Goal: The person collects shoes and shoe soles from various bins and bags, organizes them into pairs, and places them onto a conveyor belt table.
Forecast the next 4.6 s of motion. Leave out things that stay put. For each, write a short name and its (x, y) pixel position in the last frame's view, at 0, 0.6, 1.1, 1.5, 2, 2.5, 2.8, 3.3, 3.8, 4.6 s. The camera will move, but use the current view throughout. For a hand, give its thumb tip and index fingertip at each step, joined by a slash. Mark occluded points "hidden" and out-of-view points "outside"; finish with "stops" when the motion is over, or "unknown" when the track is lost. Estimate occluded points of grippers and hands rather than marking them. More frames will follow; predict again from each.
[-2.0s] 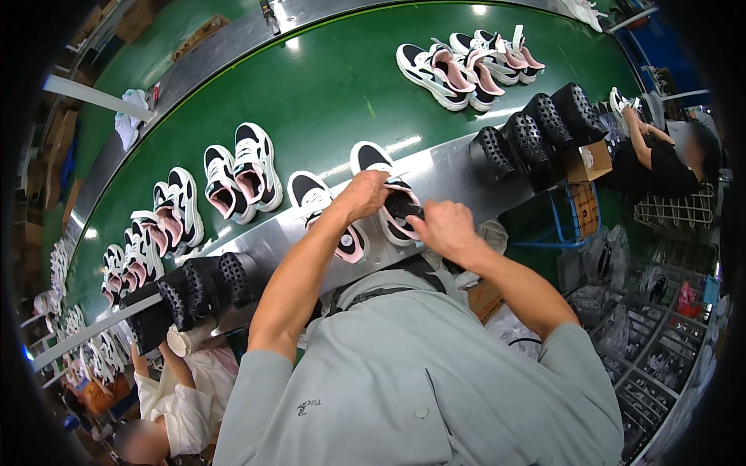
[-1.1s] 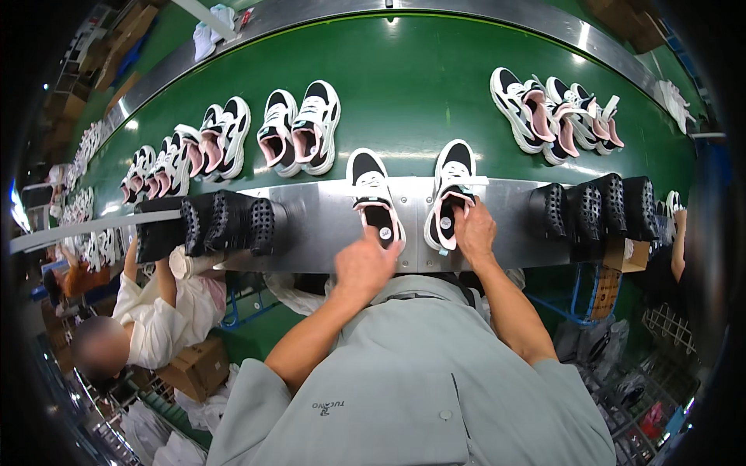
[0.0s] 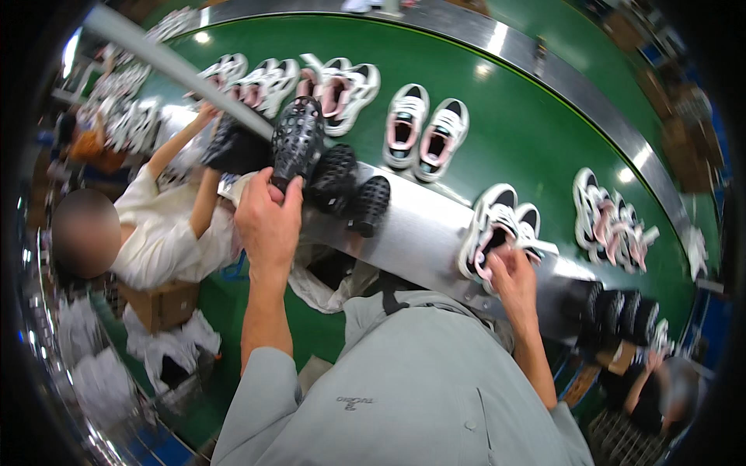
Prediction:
white and black sneaker (left foot): (487, 231) (499, 223) (494, 228) (490, 236) (486, 238) (499, 240) (494, 244) (484, 248) (485, 244) (473, 257)
black perforated shoe insert: (297, 142) (474, 271) (495, 260) hidden hidden hidden hidden hidden hidden hidden
left hand: (297, 183)/(272, 171) (489, 255)/(487, 230) (490, 230)/(494, 222) (494, 245)/(492, 241) (459, 252)/(458, 231) (483, 262)/(497, 245) (483, 270)/(488, 264) (459, 279)/(448, 258) (454, 244)/(479, 210) (441, 252)/(444, 232)
right hand: (491, 260)/(494, 263) (494, 279)/(501, 278) (496, 276)/(510, 279) (482, 258)/(492, 257) (499, 257)/(492, 248) (512, 236)/(510, 222) (509, 246)/(506, 239) (505, 236)/(502, 235) (519, 258)/(519, 258) (520, 280)/(526, 283)

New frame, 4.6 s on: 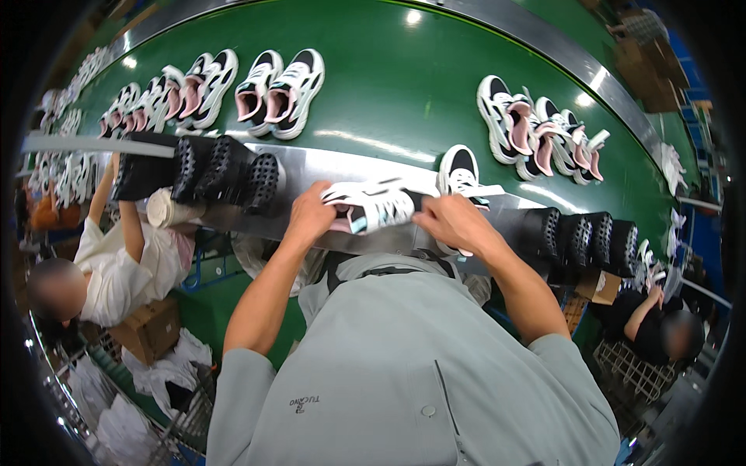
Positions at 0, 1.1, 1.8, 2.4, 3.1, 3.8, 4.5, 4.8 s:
white and black sneaker (left foot): (373, 205) (349, 179) (349, 179) (349, 179) (349, 179) (349, 179) (369, 177) (368, 161)
white and black sneaker (right foot): (460, 186) (442, 208) (441, 209) (434, 197) (430, 201) (426, 194) (414, 183) (411, 170)
left hand: (327, 206)/(329, 184) (410, 222)/(402, 205) (417, 240)/(427, 228) (411, 222)/(398, 218) (399, 211)/(398, 217) (410, 216)/(403, 213) (379, 241)/(394, 223) (397, 221)/(395, 207)
right hand: (419, 220)/(433, 223) (434, 223)/(429, 206) (427, 234)/(436, 234) (416, 230)/(415, 230) (421, 210)/(423, 220) (420, 226)/(424, 230) (409, 213)/(422, 210) (461, 204)/(470, 191)

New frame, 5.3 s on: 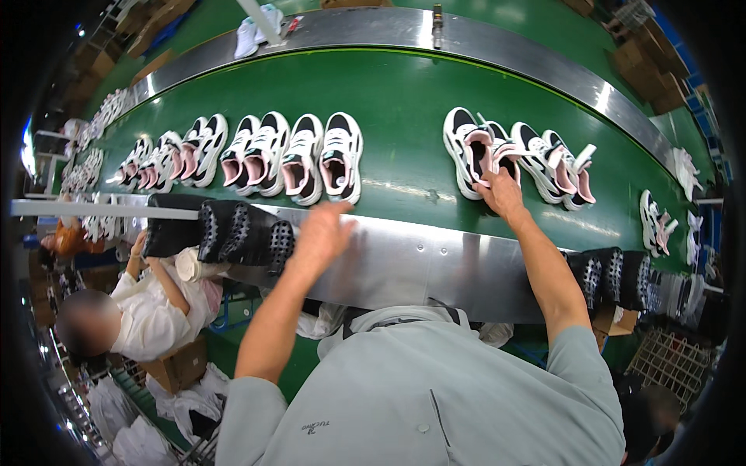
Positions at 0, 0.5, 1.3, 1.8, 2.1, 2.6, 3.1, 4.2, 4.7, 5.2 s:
white and black sneaker (left foot): (466, 151) (402, 232) (387, 235) (387, 235) (387, 235) (387, 235) (389, 235) (418, 244) (429, 236) (432, 241)
white and black sneaker (right foot): (501, 157) (444, 240) (441, 246) (442, 245) (460, 245) (459, 250) (460, 246) (467, 261) stops
black perforated shoe insert: (611, 276) (611, 276) (614, 271) (448, 293) hidden hidden hidden hidden hidden hidden
black perforated shoe insert: (212, 231) (212, 231) (212, 231) (212, 231) (212, 231) (212, 231) (212, 231) (213, 212) (410, 293) (436, 284)
left hand: (352, 226)/(347, 208) (381, 253)/(374, 242) (422, 239)/(427, 228) (436, 238)/(439, 235) (450, 252)/(456, 247) (451, 263)/(452, 232) (419, 287)/(406, 266) (218, 249)/(199, 244) (412, 277)/(405, 246) (430, 237)/(424, 214)
right hand: (475, 189)/(483, 179) (413, 287)/(419, 276) (609, 283)/(622, 294) (457, 301)/(467, 314) (452, 276)/(466, 278) (467, 277)/(482, 262) (461, 260)/(474, 262) (416, 277)/(426, 283) (407, 310)/(401, 294) (441, 307)/(461, 306)

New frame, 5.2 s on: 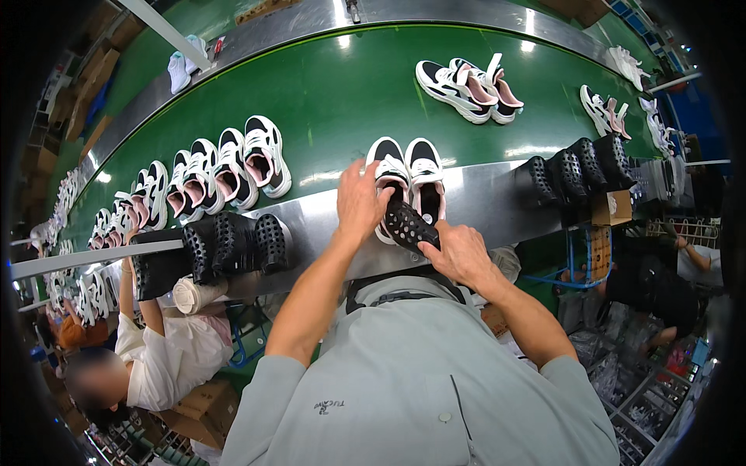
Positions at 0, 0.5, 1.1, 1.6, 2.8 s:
white and black sneaker (left foot): (388, 184) (379, 210) (380, 194) (379, 191) (377, 184)
black perforated shoe insert: (410, 227) (397, 215) hidden hidden hidden
left hand: (388, 185)/(374, 166) (394, 196)/(393, 199) (385, 226)/(361, 195) (379, 220)/(364, 191) (421, 249)/(411, 212)
right hand: (422, 245)/(442, 239) (403, 230)/(408, 204) (401, 209)/(413, 176) (391, 204)/(394, 181) (425, 222)/(423, 207)

